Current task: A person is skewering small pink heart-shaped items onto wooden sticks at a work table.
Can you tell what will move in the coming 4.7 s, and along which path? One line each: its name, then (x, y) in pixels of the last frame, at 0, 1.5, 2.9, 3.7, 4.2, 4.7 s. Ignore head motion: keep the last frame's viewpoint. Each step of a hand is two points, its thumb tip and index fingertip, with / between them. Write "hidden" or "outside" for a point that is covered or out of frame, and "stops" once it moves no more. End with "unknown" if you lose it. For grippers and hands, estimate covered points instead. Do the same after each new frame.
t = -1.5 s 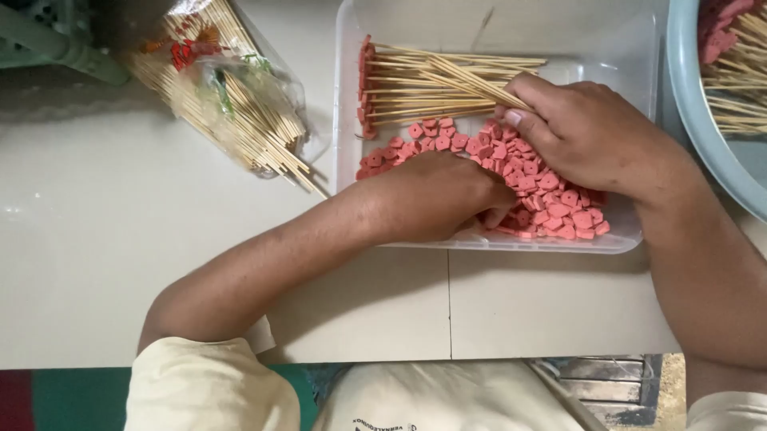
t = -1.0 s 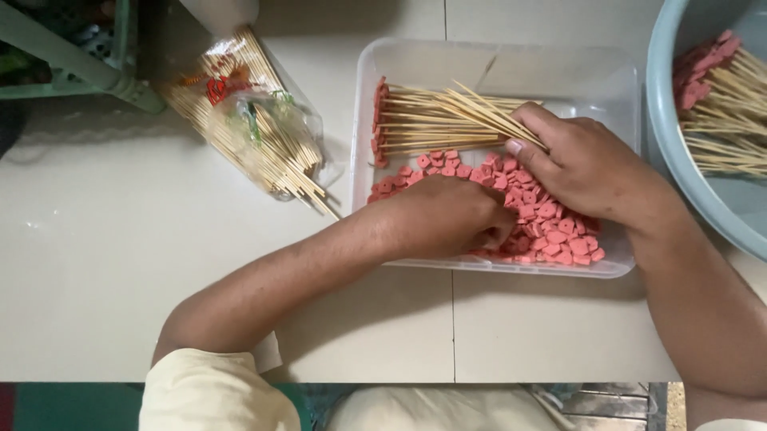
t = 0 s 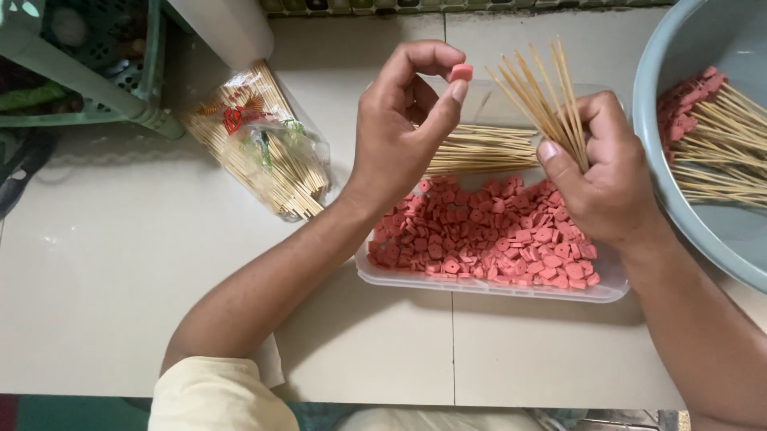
bunch of wooden skewers: (556, 120) (552, 121) (552, 113) (559, 108) stops
small pink heart-shaped piece: (461, 73) (476, 64) (485, 61) hidden hidden hidden
left hand: (463, 82)/(457, 67) (462, 77)/(484, 60) (437, 102)/(472, 49) (474, 117)/(488, 46) (472, 116)/(490, 48) (473, 118)/(498, 51)

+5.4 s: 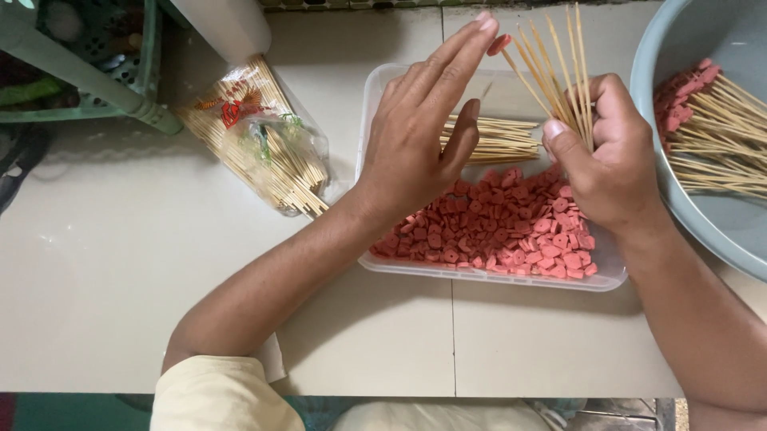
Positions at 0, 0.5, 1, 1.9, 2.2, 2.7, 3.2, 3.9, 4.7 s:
bunch of wooden skewers: (566, 96) (565, 96) (566, 94) (435, 122) (426, 130) (424, 125) (429, 106) (480, 122) (468, 178)
left hand: (470, 104)/(486, 30) (466, 103)/(497, 41) (496, 149)/(551, 147) (523, 239)/(509, 239) (521, 245)/(510, 239) (517, 243)/(503, 241) (516, 244)/(493, 248) (464, 208)/(466, 222) (492, 257)/(495, 268)
right hand: (551, 123)/(563, 112) (549, 123)/(561, 113) (551, 118)/(559, 114) (456, 144)/(467, 144) (442, 149)/(454, 148) (440, 144)/(454, 141) (453, 126)/(459, 124) (505, 153)/(495, 147) (507, 199)/(492, 182)

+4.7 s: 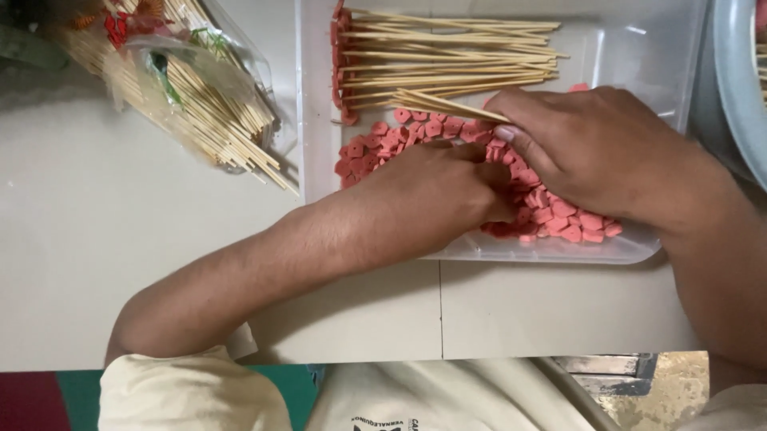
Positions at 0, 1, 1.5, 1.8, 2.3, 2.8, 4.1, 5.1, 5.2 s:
bunch of wooden skewers: (461, 110) (464, 101) (474, 12) (567, 5) (604, 10) stops
small pink heart-shaped piece: hidden hidden (559, 114) outside outside outside outside outside outside
left hand: (490, 218)/(493, 230) (465, 195)/(472, 206) (541, 119)/(564, 104) outside outside outside outside outside outside
right hand: (513, 139)/(494, 115) (511, 133)/(521, 125) (534, 102)/(507, 74) (573, 58)/(538, 41) (571, 57)/(588, 36) (577, 49)/(592, 32) stops

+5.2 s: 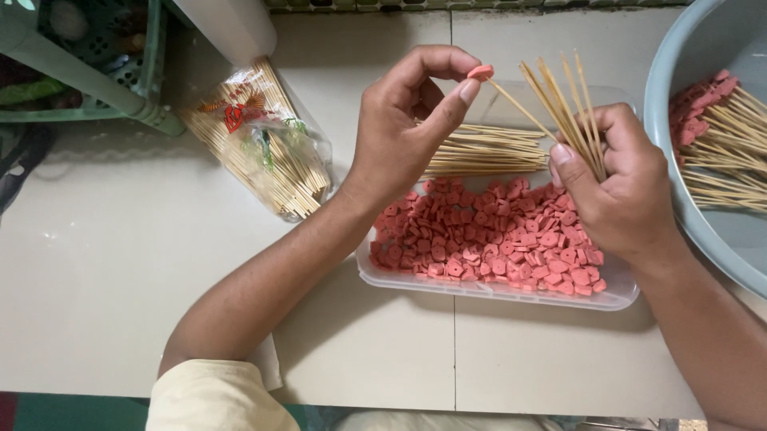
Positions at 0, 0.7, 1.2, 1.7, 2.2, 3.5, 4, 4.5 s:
bunch of wooden skewers: (574, 126) (574, 126) (575, 126) (572, 128) (572, 129) (565, 135) (565, 135) (551, 124)
small pink heart-shaped piece: (481, 72) (480, 74) (480, 78) (481, 80) (483, 81) (478, 86) (476, 91) (463, 98)
left hand: (477, 82)/(476, 73) (475, 85)/(476, 75) (478, 95)/(473, 80) (473, 96)/(475, 86) (476, 97)/(479, 86) (470, 86)/(478, 85) (455, 81)/(463, 62) (539, 256)/(535, 260)
right hand: (556, 150)/(566, 140) (556, 149)/(566, 141) (556, 149)/(568, 139) (553, 151)/(566, 142) (555, 150)/(565, 142) (553, 151)/(564, 148) (552, 152)/(563, 147) (550, 150)/(545, 145)

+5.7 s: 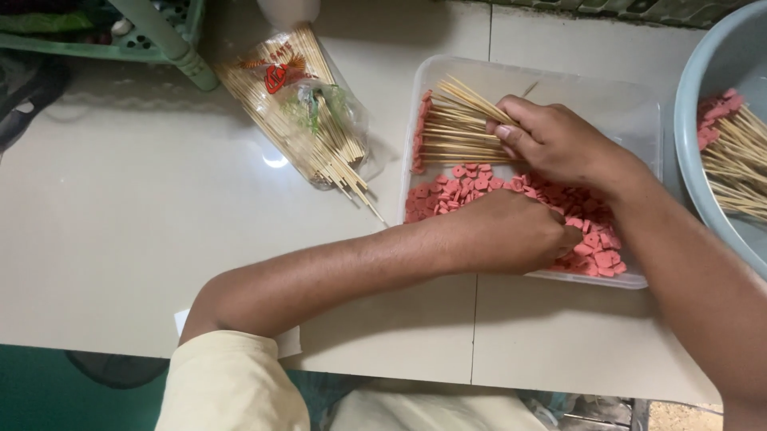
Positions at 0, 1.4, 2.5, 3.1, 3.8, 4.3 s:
bunch of wooden skewers: (484, 107) (488, 89) (503, 172) stops
left hand: (558, 246)/(559, 245) (547, 243)/(527, 247) (523, 254)/(548, 251) (512, 243)/(528, 242) (511, 247)/(519, 252) (512, 247)/(517, 259)
right hand: (502, 129)/(500, 139) (508, 117)/(503, 109) (538, 193)/(555, 192) (544, 196)/(554, 197) stops

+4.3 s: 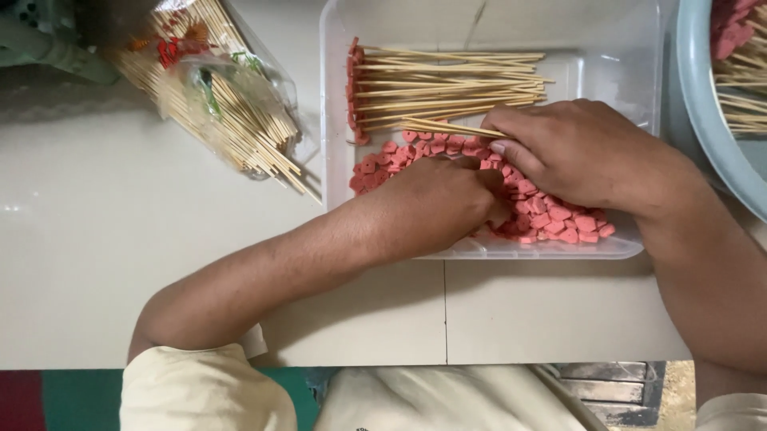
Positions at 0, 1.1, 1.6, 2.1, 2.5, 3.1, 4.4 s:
bunch of wooden skewers: (461, 129) (575, 25) (562, 37) (565, 30) (566, 31) (562, 33) (566, 29)
left hand: (476, 217)/(484, 230) outside outside outside outside outside (554, 130)/(587, 140)
right hand: (505, 152)/(520, 154) (563, 64)/(576, 44) (547, 76)/(557, 54) (553, 68)/(560, 51) (551, 70)/(561, 53) (550, 71)/(561, 54) (552, 66)/(565, 48)

